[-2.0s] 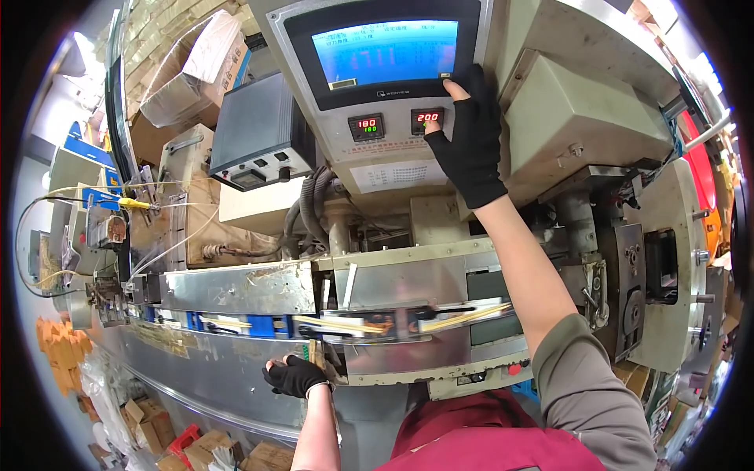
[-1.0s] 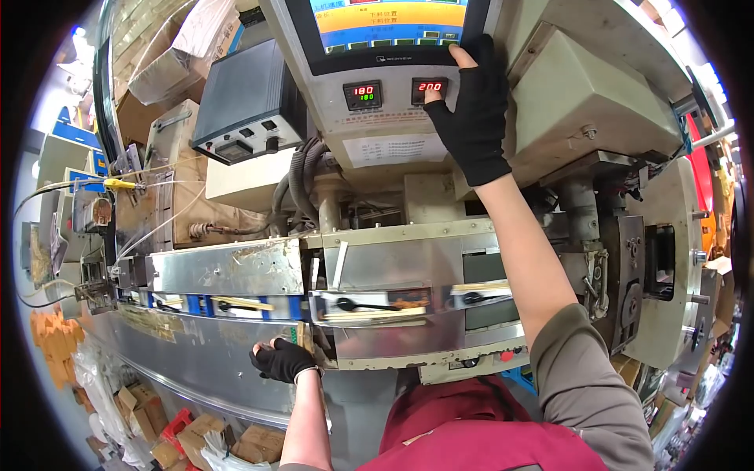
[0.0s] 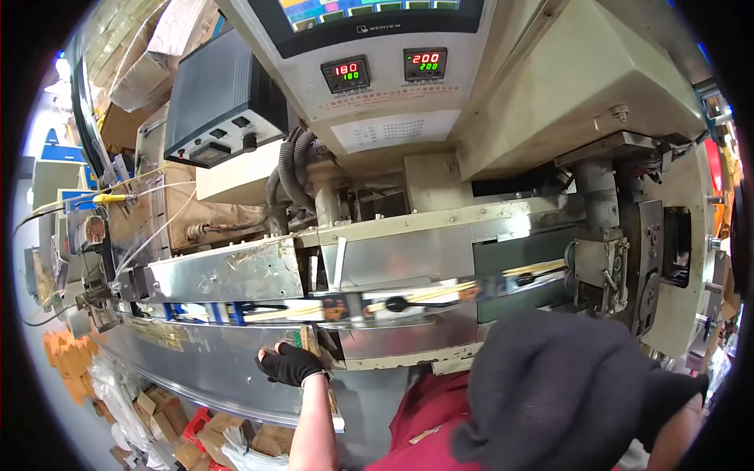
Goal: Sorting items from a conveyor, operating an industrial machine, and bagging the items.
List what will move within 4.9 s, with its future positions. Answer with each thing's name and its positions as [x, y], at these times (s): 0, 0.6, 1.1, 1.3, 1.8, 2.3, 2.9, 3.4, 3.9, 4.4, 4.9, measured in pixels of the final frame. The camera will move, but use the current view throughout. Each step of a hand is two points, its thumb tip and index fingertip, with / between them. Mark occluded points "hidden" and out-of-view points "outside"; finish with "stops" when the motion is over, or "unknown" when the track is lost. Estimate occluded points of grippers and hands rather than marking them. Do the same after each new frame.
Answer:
right hand: [429, 383]/[413, 348] [425, 142]/[443, 76] [554, 419]/[526, 393] [563, 415]/[538, 401] [467, 397]/[465, 398] [508, 354]/[526, 331] [475, 395]/[468, 384] [393, 155]/[385, 93] [374, 108]/[369, 43] [373, 108]/[359, 46] [368, 106]/[344, 35]

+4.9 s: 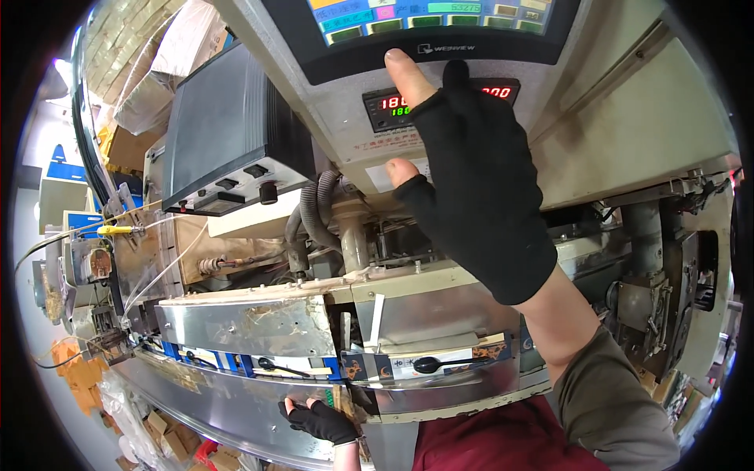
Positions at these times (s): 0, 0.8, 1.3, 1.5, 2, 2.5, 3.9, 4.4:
left hand: [307, 404]/[287, 402] [301, 404]/[283, 400] [300, 403]/[282, 399] [299, 404]/[281, 400] [285, 407]/[268, 399] [253, 391]/[247, 397] stops
right hand: [421, 158]/[397, 64] [452, 144]/[475, 48] [451, 146]/[499, 41] [447, 147]/[500, 43] [452, 144]/[508, 39] [437, 152]/[485, 41] [452, 123]/[462, 28] [446, 133]/[457, 44]

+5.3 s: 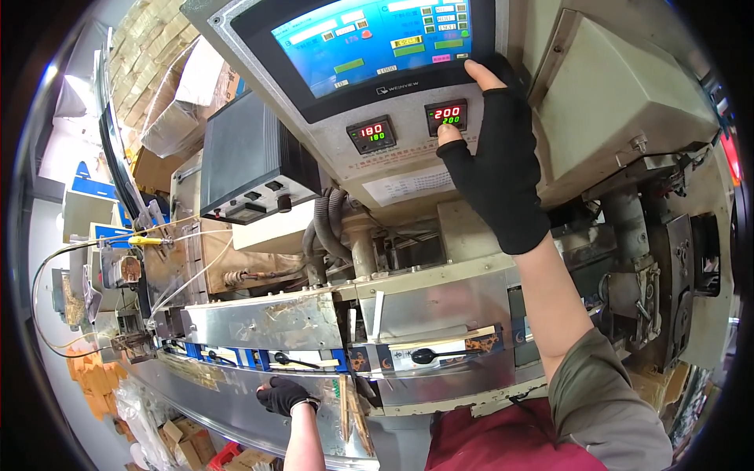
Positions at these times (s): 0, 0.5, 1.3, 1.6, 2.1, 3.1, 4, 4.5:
right hand: [457, 127]/[475, 66] [458, 137]/[468, 65] outside outside outside outside outside outside

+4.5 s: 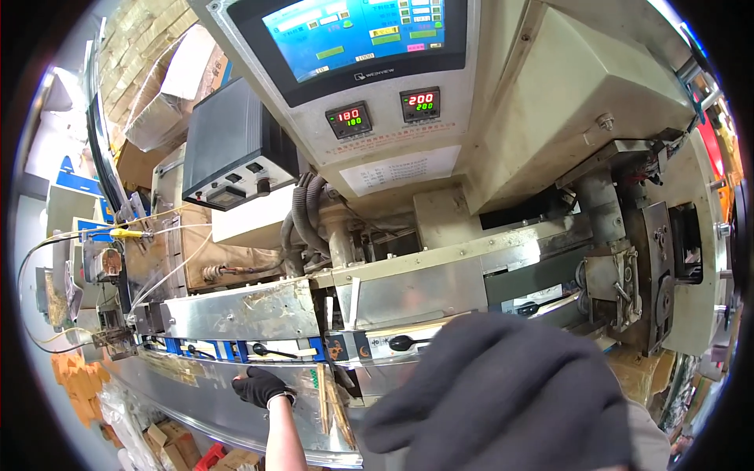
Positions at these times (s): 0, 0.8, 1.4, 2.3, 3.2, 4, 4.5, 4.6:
right hand: outside [469, 270]/[492, 200] [436, 104]/[445, 53] [441, 110]/[447, 57] [400, 91]/[421, 43] [437, 74]/[440, 25] stops

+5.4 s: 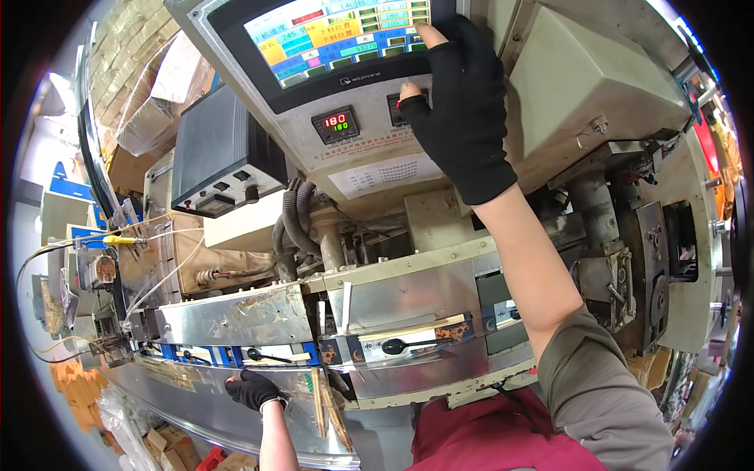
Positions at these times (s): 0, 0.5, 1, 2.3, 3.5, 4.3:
left hand: [240, 373]/[232, 379] [240, 373]/[232, 378] [241, 373]/[231, 378] [239, 372]/[232, 377] [244, 365]/[232, 374] [249, 358]/[231, 363]

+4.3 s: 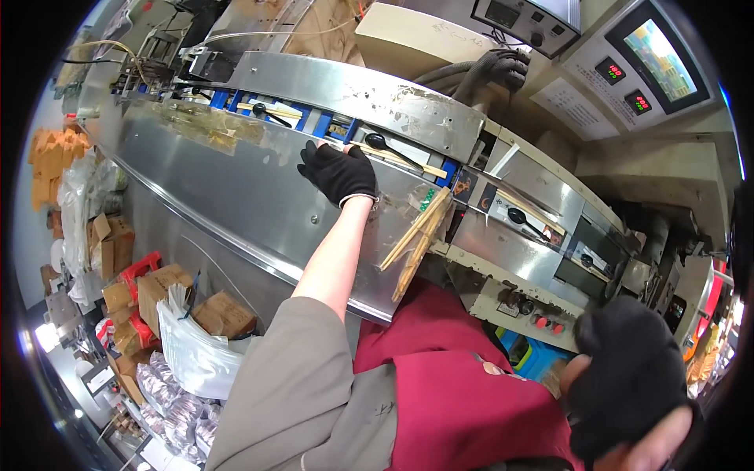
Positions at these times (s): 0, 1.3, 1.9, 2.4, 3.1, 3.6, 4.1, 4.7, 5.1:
left hand: [348, 147]/[326, 139] [355, 185]/[345, 172] [358, 185]/[347, 172] [361, 182]/[348, 172] [363, 181]/[353, 170] [367, 151]/[356, 148] [534, 272]/[534, 265] [514, 410]/[512, 406] [575, 416]/[575, 410]
right hand: outside/[604, 454] [654, 103]/[675, 98] [652, 102]/[675, 97] [653, 102]/[676, 97] [632, 117]/[652, 108] [483, 344]/[486, 328] [490, 431]/[500, 424] [496, 469]/[500, 465] outside

